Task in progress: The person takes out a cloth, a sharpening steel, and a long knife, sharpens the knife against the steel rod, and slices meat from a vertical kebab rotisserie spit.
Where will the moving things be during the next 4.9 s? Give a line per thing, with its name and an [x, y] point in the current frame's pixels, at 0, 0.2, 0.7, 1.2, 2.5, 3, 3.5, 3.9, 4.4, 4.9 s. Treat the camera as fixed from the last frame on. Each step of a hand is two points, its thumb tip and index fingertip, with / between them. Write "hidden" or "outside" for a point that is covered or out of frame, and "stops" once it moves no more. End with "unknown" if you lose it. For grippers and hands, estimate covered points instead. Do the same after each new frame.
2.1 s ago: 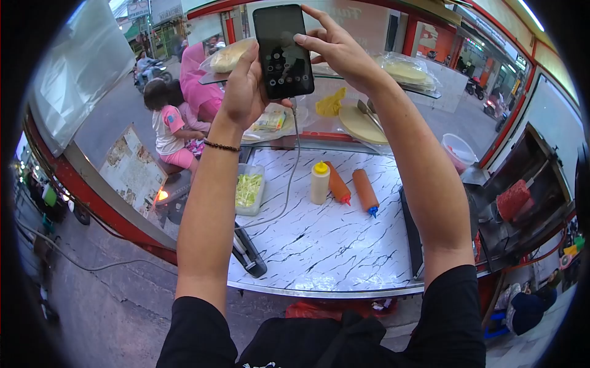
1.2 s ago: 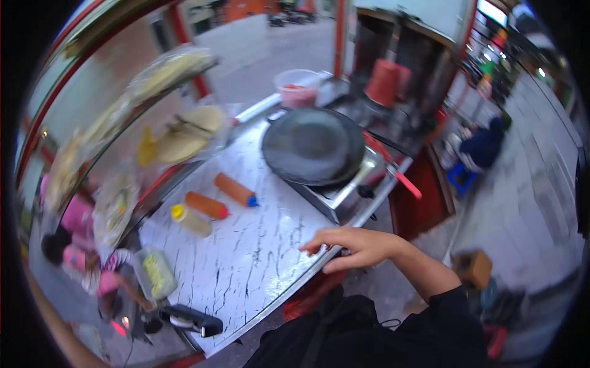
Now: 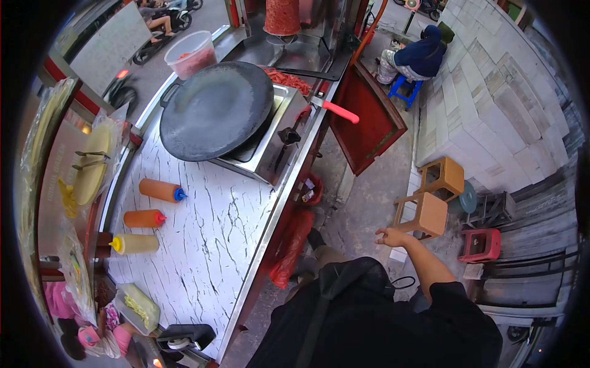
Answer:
long black-handled spatula: [302, 73] [302, 73] [296, 63] [332, 30] [353, 50] [344, 48] [353, 45] [346, 52] [344, 41] [332, 22]
kebab meat on a vertical spit: [282, 16] [282, 16] [282, 16] [289, 10] [292, 9] stops
pile of sliced red meat: [288, 81] [288, 81] [288, 81] [288, 81] [299, 69] [294, 73] [292, 72] [280, 78] [270, 82] [270, 82]
right hand: [376, 240]/[378, 232] [381, 188]/[378, 179] [328, 69]/[324, 64] [361, 41]/[358, 41] [370, 48]/[362, 47] [361, 52]/[354, 51] [368, 51]/[360, 49] [355, 62]/[348, 58] [348, 56]/[342, 52] [328, 34]/[327, 36]

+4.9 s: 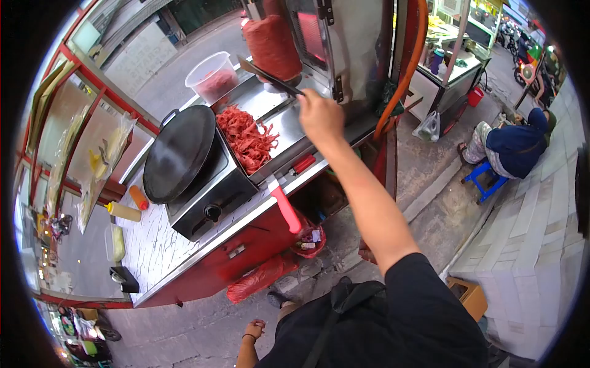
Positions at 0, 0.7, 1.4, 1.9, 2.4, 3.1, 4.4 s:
long black-handled spatula: [275, 81] [281, 86] [296, 87] [290, 87] [283, 121] [293, 127] [293, 127]
red cabinet door: [384, 184] [384, 184] [384, 184] [384, 184] [382, 191] [380, 199] hidden
left hand: [264, 323]/[264, 321] [262, 329]/[263, 327] [269, 316]/[268, 314] [268, 319]/[268, 318] [305, 315]/[284, 310] [403, 321]/[373, 318] unknown
right hand: [301, 94]/[305, 95] [311, 103]/[316, 103] [332, 106]/[334, 104] [323, 105]/[326, 101] [311, 137]/[310, 126] [361, 222]/[361, 215] unknown

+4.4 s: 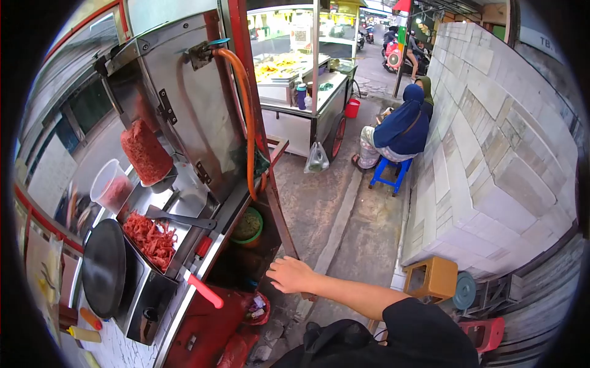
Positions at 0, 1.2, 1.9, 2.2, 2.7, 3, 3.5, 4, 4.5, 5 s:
red cabinet door: hidden [280, 222] [282, 220] [284, 223] [284, 224] [284, 224] [285, 224] [280, 239] stops

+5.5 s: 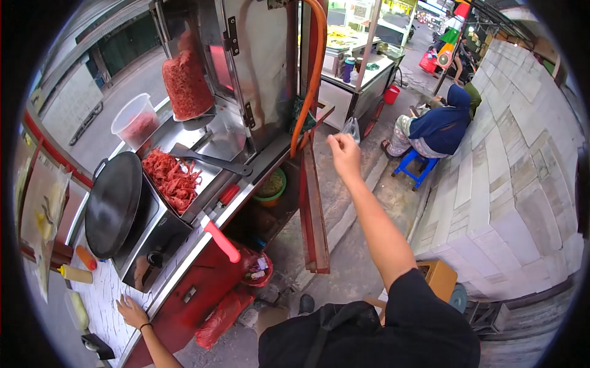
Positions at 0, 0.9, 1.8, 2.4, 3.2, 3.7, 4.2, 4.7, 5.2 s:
long black-handled spatula: [211, 160] [211, 160] [211, 160] [211, 160] [185, 164] [171, 167] [179, 136] [179, 145] [183, 142]
green checkered cloth: [303, 114] [375, 185] [264, 284] [202, 283] [183, 217] [180, 217] [186, 182] [187, 201] [190, 197]
long red-handled knife: [210, 226] [210, 226] [210, 226] [210, 226] [210, 226] [210, 226] [207, 219] [235, 206] [235, 114]
red cabinet door: [313, 207] [313, 207] [313, 207] [304, 205] [272, 190] stops
left hand: [127, 295]/[121, 294] [170, 303]/[169, 294] [257, 273]/[267, 256] [187, 275]/[198, 254] [176, 205]/[197, 192] [171, 199]/[184, 196] [177, 161]/[184, 159] [179, 180]/[185, 178] [182, 178]/[188, 179]
right hand: [329, 137]/[330, 140] [373, 166]/[375, 164] [285, 242]/[283, 242] [302, 268]/[300, 259] [207, 183]/[208, 176] [230, 224]/[233, 220] [214, 230]/[216, 234] [271, 216]/[274, 223] [308, 176]/[303, 170]

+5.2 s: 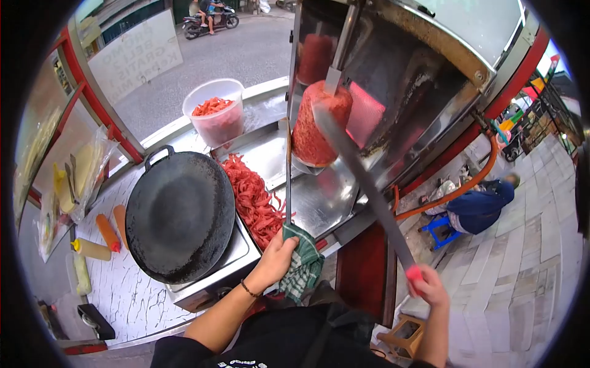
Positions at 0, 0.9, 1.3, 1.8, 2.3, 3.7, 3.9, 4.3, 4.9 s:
long black-handled spatula: [289, 179] [290, 179] [291, 174] [292, 173] [294, 173] [296, 175] [295, 175] [296, 179] [295, 166]
green checkered cloth: [302, 262] [305, 261] [308, 254] [307, 250] [314, 247] [316, 247] [319, 254] [315, 259] [319, 245]
long red-handled knife: [367, 189] [315, 91] [309, 94] [313, 127] [290, 118] [293, 136] [301, 106] [305, 102] [311, 150]
left hand: [295, 236]/[298, 236] [297, 234]/[299, 229] [298, 229]/[302, 225] [299, 224]/[301, 219] [302, 221]/[306, 222] [306, 222]/[308, 218] [308, 229]/[307, 222] [307, 234]/[306, 227] [307, 220]/[308, 217]
right hand: [412, 279]/[408, 270] [320, 162]/[327, 154] [320, 175]/[327, 168] [324, 203]/[330, 194] [320, 193]/[326, 182] [324, 208]/[330, 197] [322, 174]/[328, 166] [320, 179]/[326, 171] [335, 227]/[338, 214]

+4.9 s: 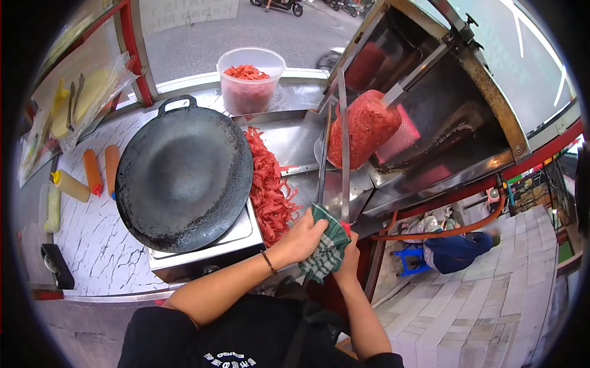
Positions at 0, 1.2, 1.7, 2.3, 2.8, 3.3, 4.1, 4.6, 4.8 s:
long black-handled spatula: [324, 161] [316, 172] [320, 176] [323, 168] [322, 171] [324, 163] [318, 156] [314, 171] [319, 176]
green checkered cloth: [325, 245] [315, 251] [313, 261] [320, 252] [319, 257] [325, 245] [307, 219] [307, 255] [321, 261]
long red-handled knife: [345, 152] [373, 179] [367, 135] [345, 118] [355, 122] [341, 135] [353, 201] [376, 180] [377, 119]
left hand: [323, 218]/[321, 215] [310, 221]/[320, 230] [316, 236]/[316, 231] [320, 226]/[322, 224] [320, 233]/[320, 227] [323, 219]/[322, 217] [306, 188]/[318, 198] [307, 219]/[320, 233] [318, 232]/[319, 237]
right hand: [340, 231]/[346, 219] [382, 267]/[386, 258] [343, 212]/[347, 208] [342, 199]/[349, 193] [346, 204]/[352, 198] [340, 220]/[345, 211] [386, 270]/[390, 266] [403, 267]/[404, 258] [366, 212]/[367, 207]

